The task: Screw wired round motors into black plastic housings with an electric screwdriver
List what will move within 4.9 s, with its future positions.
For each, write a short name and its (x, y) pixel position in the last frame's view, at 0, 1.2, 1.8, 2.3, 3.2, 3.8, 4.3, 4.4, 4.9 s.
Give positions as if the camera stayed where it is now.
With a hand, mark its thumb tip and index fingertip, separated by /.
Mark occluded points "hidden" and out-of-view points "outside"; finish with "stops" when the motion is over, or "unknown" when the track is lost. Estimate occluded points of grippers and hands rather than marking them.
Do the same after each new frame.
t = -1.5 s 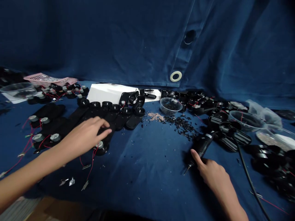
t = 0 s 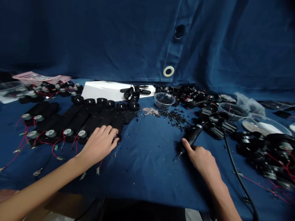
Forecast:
black electric screwdriver: (192, 138) (192, 138) (189, 137) (184, 133) (176, 132) (177, 131) (182, 134) (184, 138) (185, 139)
left hand: (117, 138)/(115, 133) (109, 135)/(104, 134) (170, 159)/(163, 154) (166, 149)/(164, 153) (161, 145)/(160, 148) (162, 143)/(160, 149) (159, 149)/(160, 151) (156, 147)/(155, 149) (158, 134)/(156, 134)
right hand: (184, 144)/(190, 151) (184, 148)/(187, 146) (182, 134)/(184, 142) (180, 129)/(177, 136) (176, 127)/(171, 134) (176, 129)/(171, 135) (177, 133)/(173, 138) (176, 137)/(172, 139) (181, 140)/(177, 142)

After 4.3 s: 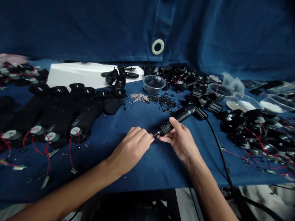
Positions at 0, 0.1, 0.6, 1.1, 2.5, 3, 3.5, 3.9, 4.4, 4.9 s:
black electric screwdriver: (176, 121) (177, 125) (176, 125) (180, 128) stops
round motor with red wires in a black mount: hidden hidden hidden (235, 117) (271, 100) (259, 108) (235, 123) (143, 137) (155, 139) (151, 129)
left hand: (150, 140)/(151, 141) (147, 137)/(146, 139) (148, 122)/(146, 122) (147, 123)/(146, 119) (143, 126)/(144, 120) (142, 127)/(143, 121) (172, 153)/(168, 116) (148, 144)/(149, 129) (158, 148)/(160, 135) (149, 135)/(153, 125)
right hand: (169, 119)/(165, 125) (168, 123)/(164, 126) (173, 125)/(169, 129) (226, 118)/(237, 115) (262, 98)/(274, 95) unknown

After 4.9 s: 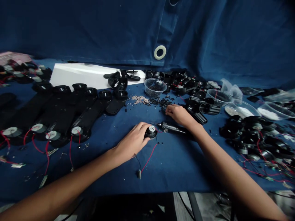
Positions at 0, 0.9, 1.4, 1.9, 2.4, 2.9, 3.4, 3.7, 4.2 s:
left hand: (149, 137)/(154, 127) (149, 141)/(153, 131) (146, 141)/(151, 132) (146, 140)/(152, 131) (147, 140)/(152, 132) (147, 141)/(152, 132) (146, 141)/(152, 132) (146, 140)/(152, 132) (150, 122)/(158, 117)
right hand: (167, 113)/(166, 114) (158, 138)/(157, 136) (157, 139)/(154, 138) (156, 141)/(152, 139) (155, 141)/(151, 140) (154, 140)/(151, 139) (153, 141)/(151, 141) (153, 142)/(153, 143) (176, 133)/(174, 133)

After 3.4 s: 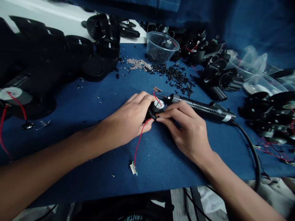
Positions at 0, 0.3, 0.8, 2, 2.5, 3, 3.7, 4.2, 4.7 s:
black electric screwdriver: (203, 109) (203, 109) (203, 109) (236, 94) (212, 114) (209, 109) stops
round motor with red wires in a black mount: (158, 107) (157, 107) (160, 105) (159, 103) (155, 97) (155, 96) (159, 99) (148, 93) (147, 95)
left hand: (149, 119)/(159, 105) (148, 118)/(158, 105) (160, 83)/(176, 77) (146, 116)/(164, 91) (157, 111)/(157, 92) (142, 81)/(147, 75) (103, 3)/(106, 16) (90, 29)/(85, 23) outside
right hand: (162, 118)/(158, 119) (161, 120)/(159, 122) (201, 106)/(192, 108) (230, 77)/(230, 82) (212, 105)/(250, 114) (208, 115)/(236, 108) (156, 95)/(159, 88) (157, 93)/(149, 79) (176, 72)/(164, 70)

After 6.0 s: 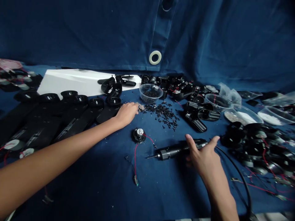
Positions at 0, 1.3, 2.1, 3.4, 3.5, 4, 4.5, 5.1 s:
black electric screwdriver: (182, 149) (189, 155) (188, 153) stops
left hand: (137, 111)/(136, 113) (148, 178)/(147, 178) (157, 181)/(152, 158) (149, 149)/(153, 152) (145, 145)/(149, 149) (149, 143)/(140, 126) (142, 136)/(141, 123) (141, 143)/(135, 135)
right hand: (186, 140)/(213, 137) (199, 148)/(199, 152) (196, 145)/(198, 150) (145, 146)/(144, 146) (145, 143)/(143, 146) (149, 135)/(147, 140) (152, 134)/(146, 126) (146, 142)/(140, 134)

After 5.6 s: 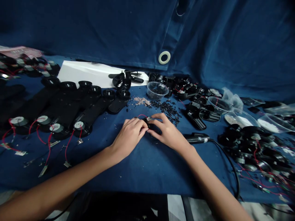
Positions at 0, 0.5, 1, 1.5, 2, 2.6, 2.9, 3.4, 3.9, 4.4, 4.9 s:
black electric screwdriver: (189, 140) (189, 140) (189, 140) (189, 140) (189, 140) (189, 140) (186, 140) (187, 140) (244, 153) (215, 117) (196, 113)
left hand: (147, 129)/(146, 130) (147, 126)/(149, 126) (145, 122)/(147, 122) (145, 121)/(146, 120) (145, 122)/(147, 123) (144, 124)/(146, 124) (146, 124)/(145, 125) (144, 122)/(147, 124) (147, 129)/(150, 132) stops
right hand: (151, 131)/(147, 122) (155, 124)/(148, 119) (156, 122)/(149, 121) (147, 128)/(147, 122) (149, 123)/(147, 123) (152, 123)/(151, 122) (188, 127)/(199, 126) (184, 133)/(211, 135) (253, 145)/(240, 138) (211, 110)/(207, 114) (187, 111)/(186, 113)

